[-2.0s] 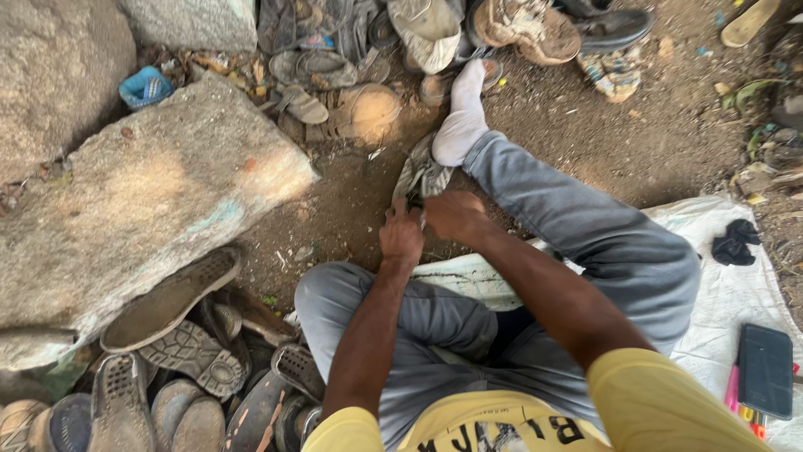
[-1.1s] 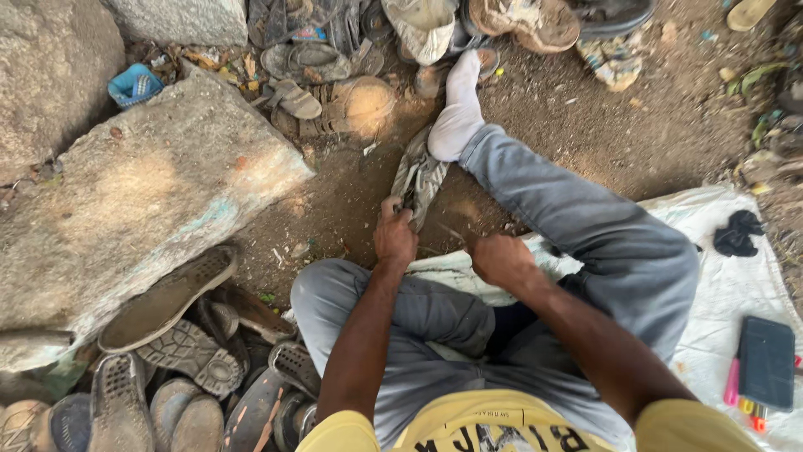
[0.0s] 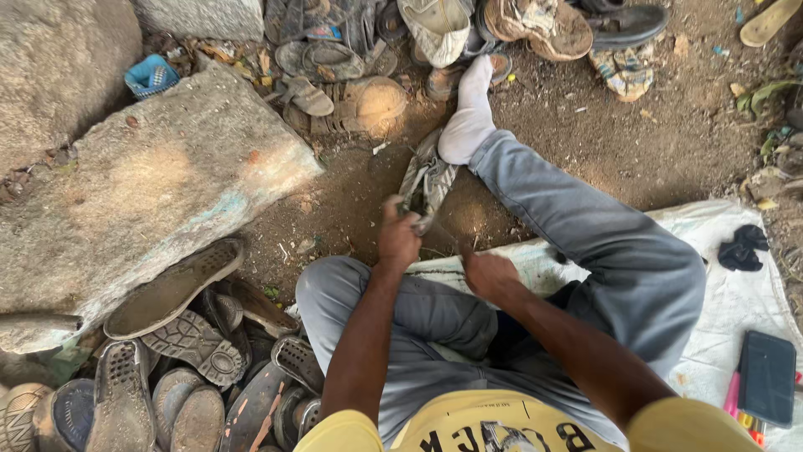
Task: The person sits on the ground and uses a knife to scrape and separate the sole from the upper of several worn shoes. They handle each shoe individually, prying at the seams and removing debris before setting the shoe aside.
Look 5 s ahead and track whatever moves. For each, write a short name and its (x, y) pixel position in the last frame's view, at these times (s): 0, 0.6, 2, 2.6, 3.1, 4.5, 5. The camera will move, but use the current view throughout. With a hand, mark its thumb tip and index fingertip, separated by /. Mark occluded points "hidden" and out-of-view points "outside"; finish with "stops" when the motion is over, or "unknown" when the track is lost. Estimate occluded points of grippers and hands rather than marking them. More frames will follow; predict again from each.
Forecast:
knife: (452, 240) (407, 195) (505, 208) (452, 227) (455, 235) (464, 257) (466, 250)
worn grey sneaker (upper): (428, 182) (426, 175) (437, 184) (438, 180) (440, 184) (458, 188) (461, 194)
left hand: (420, 223)/(412, 204) (420, 243)/(425, 228) (429, 219)/(427, 211) (439, 219)/(434, 213) (443, 225)/(437, 214) (466, 221)/(464, 214) (468, 220)/(466, 212)
right hand: (468, 263)/(469, 243) (427, 207)/(430, 205) (521, 211)/(528, 210) (463, 246)/(464, 232) (460, 253)/(464, 251) (463, 273)/(467, 272) (460, 256)/(458, 259)

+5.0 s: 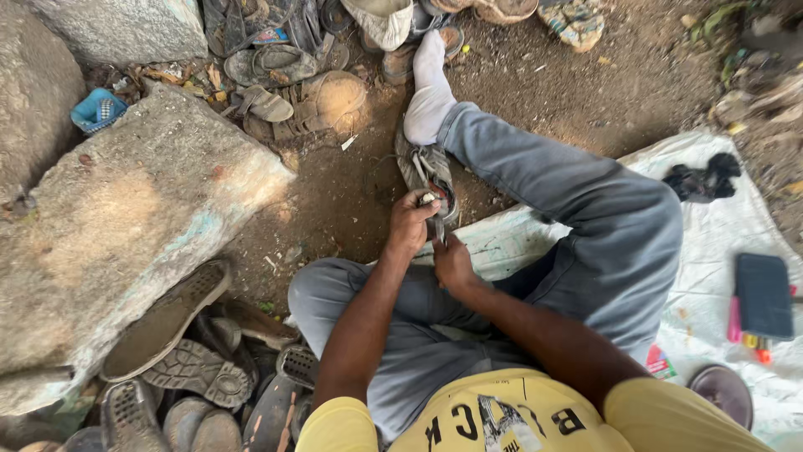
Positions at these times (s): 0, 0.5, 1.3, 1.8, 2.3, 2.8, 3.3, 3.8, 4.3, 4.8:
knife: (440, 232) (435, 224) (425, 234) (441, 245) (436, 202) (432, 195) (421, 209) (419, 215) (412, 239) (424, 240)
worn grey sneaker (upper): (427, 178) (428, 174) (420, 180) (437, 186) (378, 205) (380, 199) (376, 195) (378, 195) (378, 188) (394, 193)
orange insole: hidden hidden hidden (442, 202) hidden hidden hidden (417, 170) stops
left hand: (437, 203)/(435, 195) (434, 200)/(433, 192) (432, 200)/(429, 189) (422, 208)/(427, 206) (420, 187)/(410, 177) (421, 178)/(410, 178) (408, 174)/(407, 168) (401, 170)/(400, 175) (385, 162)/(387, 157) (422, 205)/(384, 174)
right hand: (435, 240)/(434, 243) (433, 228)/(434, 219) (408, 236)/(408, 235) (439, 259)/(442, 257) (441, 216)/(444, 207) (430, 209)/(434, 201) (423, 225)/(430, 216) (423, 240)/(429, 234) (417, 260)/(423, 253) (423, 255)/(426, 243)

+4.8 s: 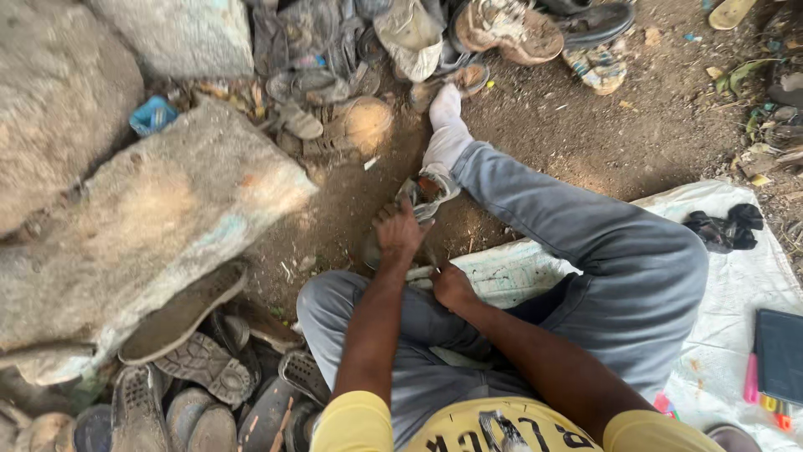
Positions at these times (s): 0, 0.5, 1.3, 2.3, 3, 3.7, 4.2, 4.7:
knife: (433, 259) (445, 231) (442, 249) (436, 269) (447, 291) (474, 260) (468, 276) (470, 284)
worn grey sneaker (upper): (408, 211) (416, 194) (416, 201) (411, 206) (430, 204) (439, 200) stops
orange insole: (429, 188) (430, 186) (430, 183) (424, 195) hidden hidden (460, 215) (457, 217)
left hand: (433, 224)/(400, 192) (434, 208)/(398, 196) (433, 204)/(403, 206) (424, 198)/(395, 197) (451, 247)/(402, 206) (460, 223)/(433, 224) (450, 226)/(425, 217) (446, 221)/(427, 215)
right hand: (431, 273)/(435, 262) (446, 246)/(452, 237) (444, 264)/(453, 255) (438, 289)/(447, 283) (452, 311)/(455, 304) (477, 275)/(480, 271) (471, 302)/(480, 294) (465, 295)/(473, 288)

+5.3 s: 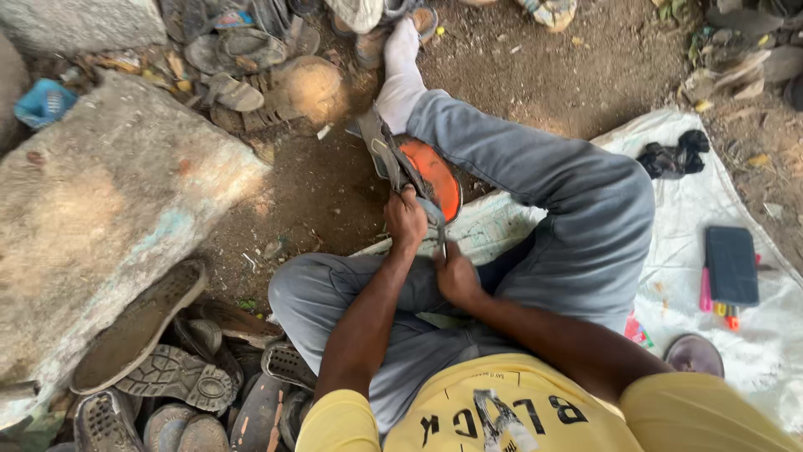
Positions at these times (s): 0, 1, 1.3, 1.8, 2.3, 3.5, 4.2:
knife: (443, 241) (436, 245) (442, 202) (406, 156) (415, 147) (401, 158) (402, 166)
worn grey sneaker (upper): (397, 169) (383, 181) (374, 194) (366, 185) (365, 185) (377, 197) (367, 194)
orange insole: (434, 180) (434, 180) (434, 180) (419, 184) (416, 184) hidden hidden
left hand: (408, 185)/(410, 187) (385, 203)/(385, 205) (351, 207)/(349, 203) (397, 200)/(393, 188) (394, 197)/(394, 188) (385, 164)/(371, 157) (374, 159)/(373, 162)
right hand: (437, 251)/(445, 244) (436, 259)/(439, 244) (441, 215)/(452, 198) (418, 175)/(424, 155) (420, 170)/(425, 159) (432, 176)/(430, 170) (422, 181)/(414, 159)

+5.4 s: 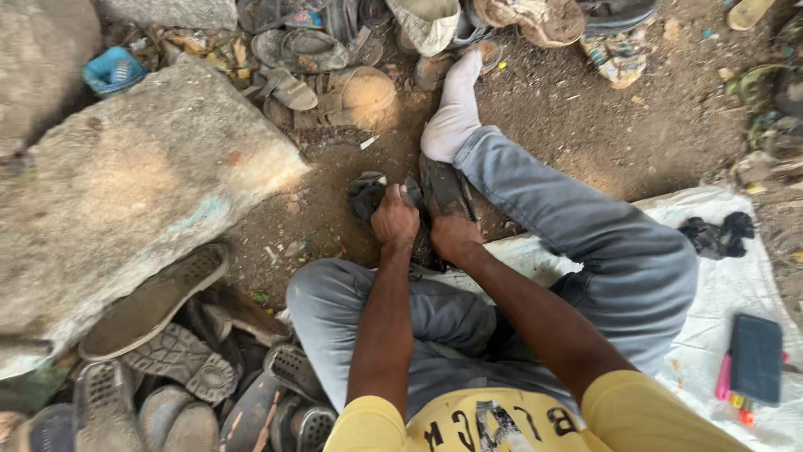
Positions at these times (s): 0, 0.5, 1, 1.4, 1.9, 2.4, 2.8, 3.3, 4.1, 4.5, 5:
knife: (435, 210) (446, 239) (474, 254) (477, 252) (461, 256) (475, 275) (452, 246) (517, 302) (524, 124) (748, 103) (567, 162)
worn grey sneaker (upper): (393, 216) (391, 232) (399, 233) (393, 237) (399, 238) (395, 236) (394, 236) (385, 222) (465, 147) hidden hidden
dark rubber sneaker sole: (447, 201) (447, 201) (447, 201) (447, 201) (447, 201) (447, 201) (447, 201) (447, 201) (447, 201) (454, 203) (347, 272)
left hand: (401, 192)/(392, 188) (395, 194)/(389, 193) (393, 199)/(388, 197) (387, 199)/(382, 199) (384, 198)/(379, 200) (382, 196)/(377, 198) (377, 198)/(374, 201) (350, 189)/(354, 194) (348, 191)/(338, 184) (446, 208)/(443, 216) (343, 291)/(350, 278)
right hand: (440, 231)/(441, 228) (454, 258)/(456, 241) (476, 273)/(482, 271) (490, 274)/(489, 273) (482, 281)/(482, 261) (498, 305)/(488, 277) (482, 269)/(484, 266) (534, 314)/(527, 288) (525, 139)/(533, 124) (662, 158)/(677, 154) (540, 199)/(551, 192)

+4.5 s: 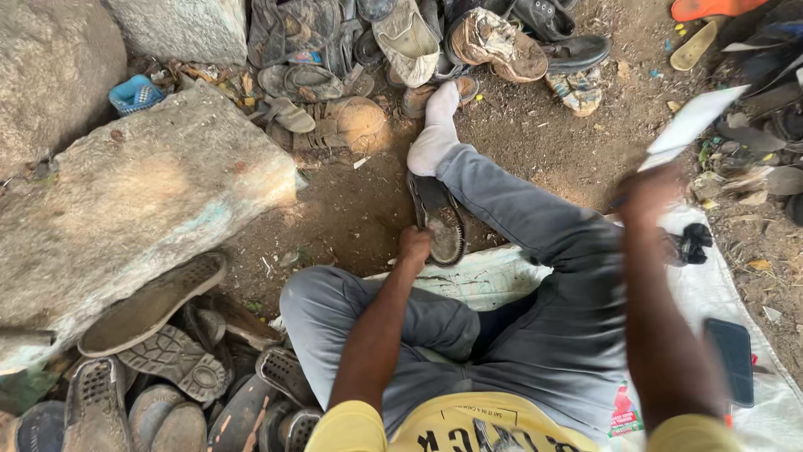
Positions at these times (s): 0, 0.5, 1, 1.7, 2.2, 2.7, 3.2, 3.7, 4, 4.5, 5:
knife: (688, 126) (534, 175) (486, 194) (463, 206) (457, 205) (453, 206) (442, 221) (426, 206) stops
dark rubber sneaker sole: (438, 218) (335, 270) hidden hidden hidden hidden hidden hidden hidden hidden hidden
small beige sandal: (291, 116) (291, 116) (291, 116) (333, 114) (376, 201) (392, 199) (396, 193) (391, 189) (392, 192) stops
left hand: (432, 223)/(429, 231) (331, 291)/(338, 280) (295, 254)/(308, 239) (342, 143)/(338, 129) (404, 209)/(380, 186) (408, 204)/(396, 181) (409, 197)/(395, 176) (405, 192)/(394, 186) (405, 193)/(396, 191) (402, 192)/(390, 190) (401, 189)/(387, 187)
right hand: (621, 175)/(634, 172) (512, 207)/(522, 202) (483, 226)/(494, 220) (466, 232)/(470, 207) (462, 238)/(467, 216) (458, 234)/(464, 210) (450, 246)/(455, 224) (431, 219)/(436, 215) (435, 220)/(437, 215) (432, 227)/(446, 232) (428, 226)/(438, 228)

